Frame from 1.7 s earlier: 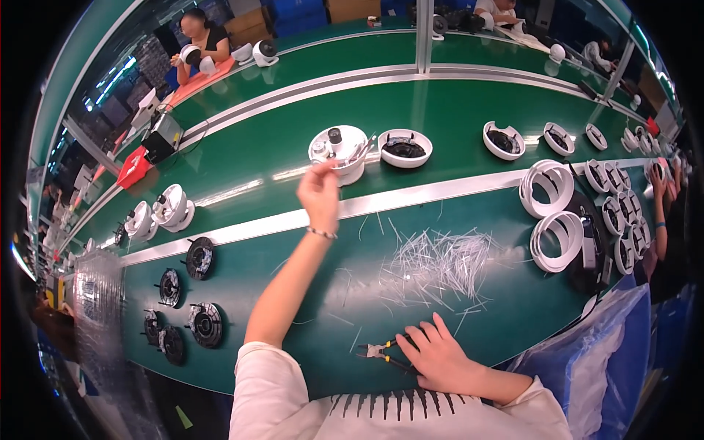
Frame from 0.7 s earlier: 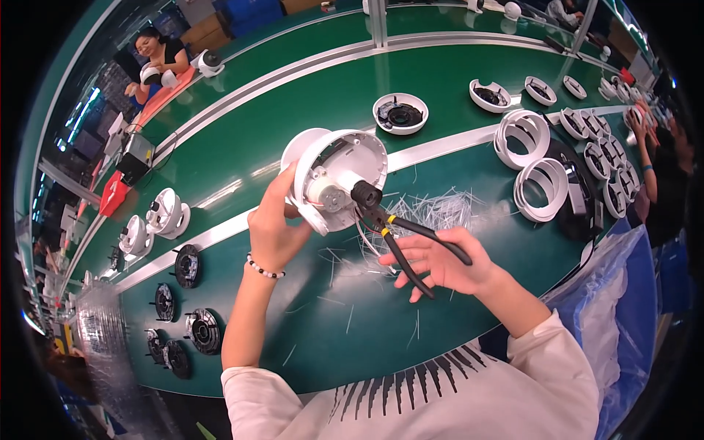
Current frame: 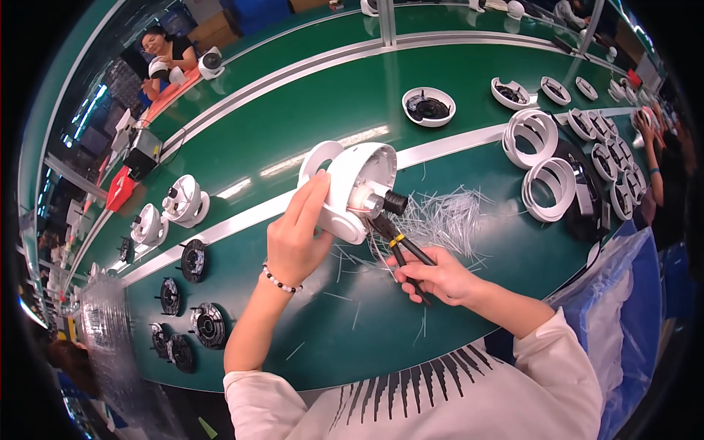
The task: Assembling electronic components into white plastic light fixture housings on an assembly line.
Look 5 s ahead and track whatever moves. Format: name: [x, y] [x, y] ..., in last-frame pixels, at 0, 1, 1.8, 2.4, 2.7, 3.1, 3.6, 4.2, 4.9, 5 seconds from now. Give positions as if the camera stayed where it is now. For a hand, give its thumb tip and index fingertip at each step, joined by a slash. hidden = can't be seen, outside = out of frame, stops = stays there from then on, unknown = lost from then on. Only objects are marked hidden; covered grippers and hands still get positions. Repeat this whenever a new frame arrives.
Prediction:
black and yellow cutting pliers: [397, 240] [427, 285] [420, 294] [395, 265] [401, 257] [396, 255] [399, 257] [400, 259] [398, 263] [392, 258]
white housing with motor and wires: [352, 189] [363, 111] stops
white housing with motor and wires: [185, 201] [185, 201] [236, 178] [316, 199] [324, 205] [331, 220] [333, 216] [313, 228] [311, 235] [298, 227]
left hand: [320, 221]/[327, 177] [277, 165]/[267, 162] [252, 187]/[251, 176] [328, 226]/[324, 203] [341, 234]/[330, 209] [357, 243]/[337, 217] [349, 242]/[326, 216] [363, 250]/[339, 213] [359, 253]/[342, 222] [353, 248]/[319, 209]
right hand: [402, 271]/[390, 266] [435, 317]/[414, 295] [434, 332]/[404, 302] [410, 290]/[411, 250] [410, 284]/[415, 248] [399, 281]/[406, 249] [401, 282]/[409, 251] [397, 281]/[408, 249] [390, 285]/[398, 254] [387, 282]/[395, 250]

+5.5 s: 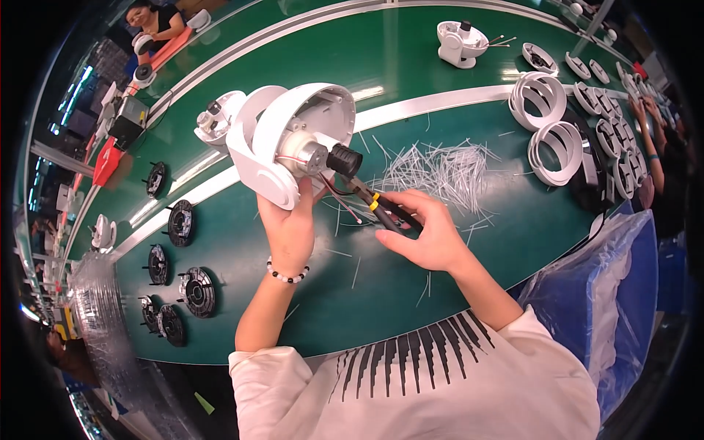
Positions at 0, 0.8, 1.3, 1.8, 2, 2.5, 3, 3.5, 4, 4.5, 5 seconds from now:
black and yellow cutting pliers: [376, 202] [358, 198] [360, 203] [430, 241] [447, 270] [457, 272] [462, 275] [442, 194] [413, 183] [431, 188] [413, 183]
white housing with motor and wires: [295, 141] [323, 142] [323, 147] [333, 85] [390, 43] [447, 40] stops
white housing with motor and wires: [220, 119] [220, 119] [220, 119] [220, 119] [220, 119] [220, 119] [323, 78] [368, 72] [411, 101] [409, 112] [370, 111]
left hand: [306, 178]/[286, 153] [317, 181]/[295, 155] [308, 183]/[293, 157] [310, 138]/[299, 112] [374, 59]/[391, 62] [337, 98]/[340, 98] [310, 79]/[295, 80] [317, 104]/[296, 55] [357, 122]/[363, 66] [373, 129]/[379, 74] [375, 139]/[383, 94]
right hand: [382, 236]/[383, 199] [364, 230]/[370, 197] [367, 236]/[373, 205] [432, 272]/[423, 236] [455, 300]/[431, 262] [467, 296]/[442, 267] [479, 305]/[439, 271] [467, 212]/[425, 208] [417, 201]/[410, 198] [437, 203]/[428, 206] [417, 194]/[413, 206]

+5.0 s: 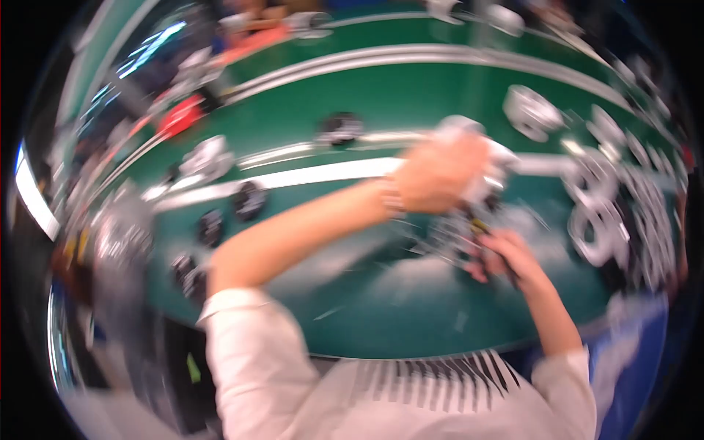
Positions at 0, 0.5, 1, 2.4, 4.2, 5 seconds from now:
black and yellow cutting pliers: [482, 231] [489, 249] [496, 280] [507, 291] [489, 267] [435, 244]
white housing with motor and wires: [475, 163] [459, 155] [455, 109] [592, 131] stops
white housing with motor and wires: [207, 159] [207, 159] [207, 159] [207, 159] [302, 122] [440, 157]
black disc with circuit board: [341, 129] [341, 129] [341, 129] [419, 124] [303, 212] [303, 212]
left hand: [465, 184]/[483, 150] [447, 158]/[439, 124] [438, 107]/[427, 110] [429, 150]/[424, 136] [295, 127]/[284, 126] [408, 183]/[411, 138]
right hand: [483, 241]/[475, 250] [490, 262]/[482, 251] [504, 298]/[490, 283] [508, 320]/[488, 293] [500, 287]/[475, 266] [438, 262]/[426, 252]

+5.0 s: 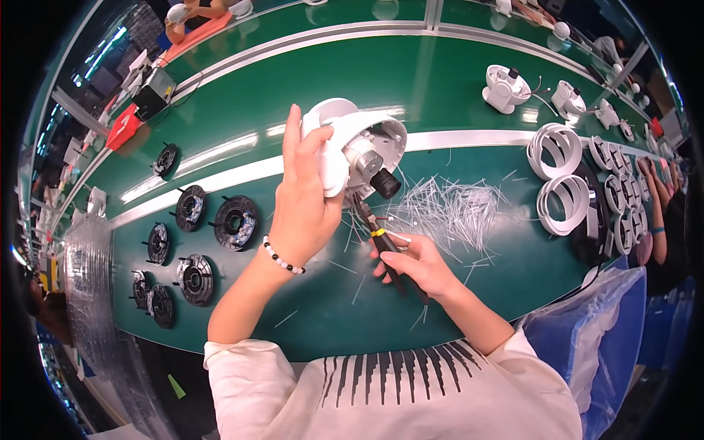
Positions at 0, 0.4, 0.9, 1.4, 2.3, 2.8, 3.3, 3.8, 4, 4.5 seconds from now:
black and yellow cutting pliers: [378, 234] [380, 233] [387, 233] [415, 296] [378, 283] stops
white housing with motor and wires: [354, 148] [364, 147] [378, 146] [365, 80] [447, 84] stops
black disc with circuit board: [166, 159] [166, 159] [166, 159] [166, 159] [166, 159] [166, 159] [230, 129] [252, 129] [260, 125] [309, 180]
white plastic ring cover: [563, 205] [563, 205] [563, 205] [563, 205] [563, 205] [556, 201] [572, 197] [397, 275] [392, 276] [384, 277]
right hand: [383, 255]/[370, 244] [379, 258]/[381, 229] [382, 259]/[387, 236] [410, 318]/[406, 283] [424, 271]/[430, 256] [578, 196]/[584, 184] [592, 207]/[599, 199] [426, 265]/[429, 256] [415, 268]/[424, 247] [388, 317]/[374, 244]

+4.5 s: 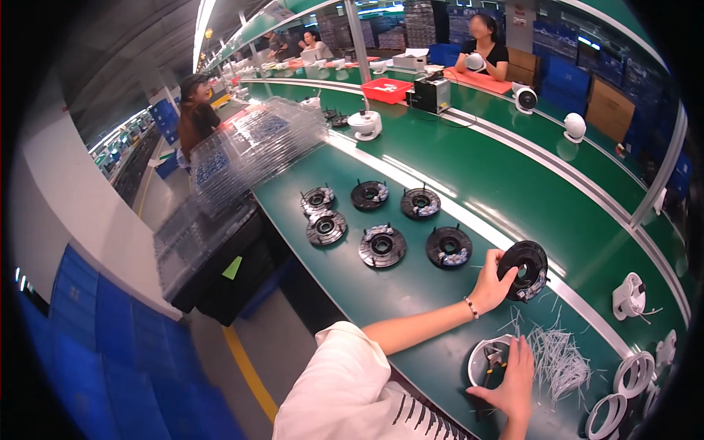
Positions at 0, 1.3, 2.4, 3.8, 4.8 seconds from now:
black disc with circuit board: [449, 246] [449, 246] [449, 246] [449, 246] [471, 250]
black disc with circuit board: [523, 269] [534, 332] [535, 331] [611, 290] [611, 290]
white plastic ring cover: [495, 366] [530, 335] [533, 333] [611, 290] [611, 290]
white plastic ring cover: [606, 416] [606, 416] [606, 416] [603, 405] [484, 382]
left hand: [513, 267]/[506, 255] [505, 300]/[526, 317] [503, 305]/[527, 315] [510, 204]/[505, 185] [467, 237]/[474, 221]
right hand: [474, 392]/[518, 340] [492, 366]/[553, 322] [482, 365]/[550, 319] [619, 404]/[627, 401] [461, 419]/[463, 406]

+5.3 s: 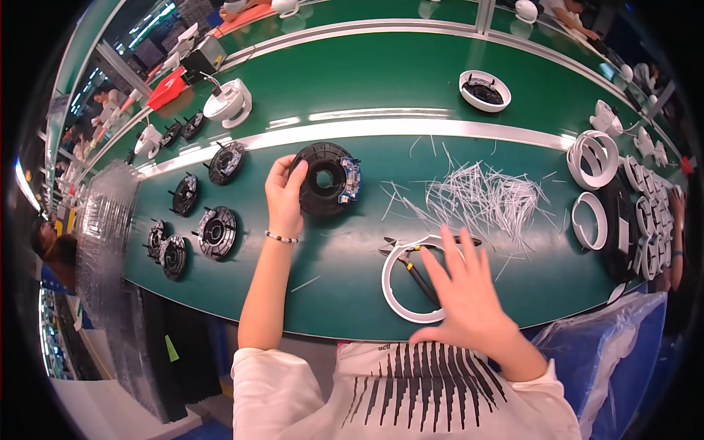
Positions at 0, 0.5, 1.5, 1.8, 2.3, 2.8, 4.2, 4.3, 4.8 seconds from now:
black and yellow cutting pliers: [411, 255] [411, 255] [411, 255] [411, 255] [411, 255] [411, 255] [460, 196] [443, 202] [459, 190]
white housing with motor and wires: [228, 102] [228, 102] [228, 102] [228, 102] [228, 102] [228, 102] [356, 153] [368, 163] [355, 161]
black disc with circuit board: [324, 179] [339, 192] [407, 217] [398, 233] [411, 225] [410, 104] [457, 82] stops
white plastic ring cover: [424, 278] [407, 279] [400, 224] [394, 238] [405, 231] [409, 105] [457, 83] stops
left hand: [303, 165]/[302, 158] [311, 175]/[310, 168] [355, 194]/[400, 188] [339, 189]/[407, 199] [358, 210]/[404, 203] [376, 89]/[386, 91] [341, 190]/[333, 155] [350, 199]/[346, 165] [340, 197]/[328, 167]
right hand: [423, 334]/[429, 254] [411, 318]/[402, 240] [389, 273]/[422, 176] [397, 287]/[410, 184] [394, 286]/[422, 186] [559, 175]/[568, 169] [500, 254]/[473, 191] [494, 251]/[462, 192] [517, 224]/[450, 202]

